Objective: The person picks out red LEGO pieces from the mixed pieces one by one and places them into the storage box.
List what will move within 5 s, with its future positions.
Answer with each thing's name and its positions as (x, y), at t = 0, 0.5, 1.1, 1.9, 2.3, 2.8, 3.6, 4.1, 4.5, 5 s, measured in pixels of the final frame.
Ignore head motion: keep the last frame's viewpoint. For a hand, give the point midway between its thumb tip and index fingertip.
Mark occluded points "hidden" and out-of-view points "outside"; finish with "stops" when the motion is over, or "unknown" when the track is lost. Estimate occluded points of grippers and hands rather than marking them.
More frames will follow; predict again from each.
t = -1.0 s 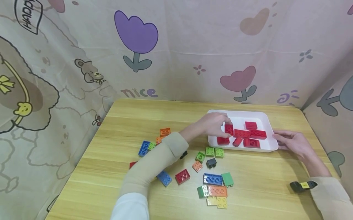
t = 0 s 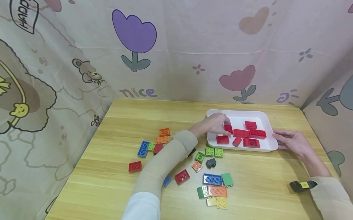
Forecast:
left hand: (229, 132) (231, 133) (230, 129) (217, 124) (204, 130) (190, 143) (184, 173) (183, 182) stops

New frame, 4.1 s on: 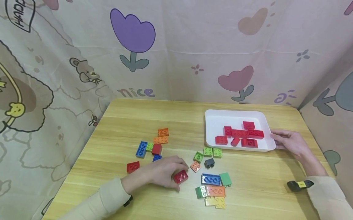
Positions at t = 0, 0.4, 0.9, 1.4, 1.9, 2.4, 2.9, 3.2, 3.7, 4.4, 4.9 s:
red rectangular LEGO brick: (181, 177) (181, 177) (181, 177) (182, 171) (185, 162) (189, 151) (198, 144) (205, 138) (212, 130) (220, 128) (220, 128)
left hand: (181, 182) (181, 183) (181, 184) (183, 177) (184, 167) (190, 157) (198, 149) (206, 143) (214, 134) (222, 131) (221, 131)

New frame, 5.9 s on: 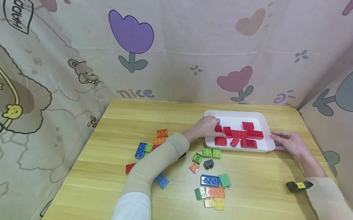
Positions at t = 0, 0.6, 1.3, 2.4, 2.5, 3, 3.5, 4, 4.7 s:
left hand: (220, 132) (221, 131) (208, 125) (165, 135) (162, 137) (155, 147) stops

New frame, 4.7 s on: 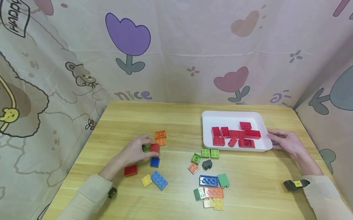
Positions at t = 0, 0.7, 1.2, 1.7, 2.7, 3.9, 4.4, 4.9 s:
red square LEGO brick: (154, 149) (169, 143) (181, 139) (193, 131) (214, 124) (234, 120) (235, 123) (236, 123)
left hand: (154, 151) (168, 145) (181, 142) (193, 135) (215, 128) (236, 123) stops

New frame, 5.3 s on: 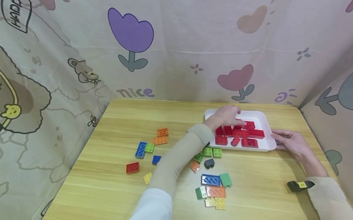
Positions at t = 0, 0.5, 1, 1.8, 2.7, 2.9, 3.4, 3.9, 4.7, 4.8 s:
red rectangular LEGO brick: (132, 167) (132, 167) (132, 167) (132, 167) (132, 167) (132, 167) (133, 168) (133, 165) (148, 152) (152, 151)
left hand: (241, 120) (227, 114) (207, 118) (166, 130) (131, 159) (131, 165) (131, 170) (131, 167) (147, 155) (151, 154)

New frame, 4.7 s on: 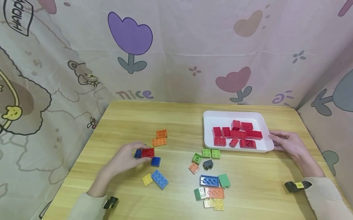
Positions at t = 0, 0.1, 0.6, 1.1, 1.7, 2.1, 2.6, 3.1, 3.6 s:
red rectangular LEGO brick: (147, 153) (151, 152) (166, 141) (183, 130) (200, 122) (213, 119) (221, 118) (220, 121) (220, 122)
left hand: (146, 156) (149, 154) (164, 142) (182, 132) (201, 124) (213, 121) (222, 120) (221, 123) (219, 124)

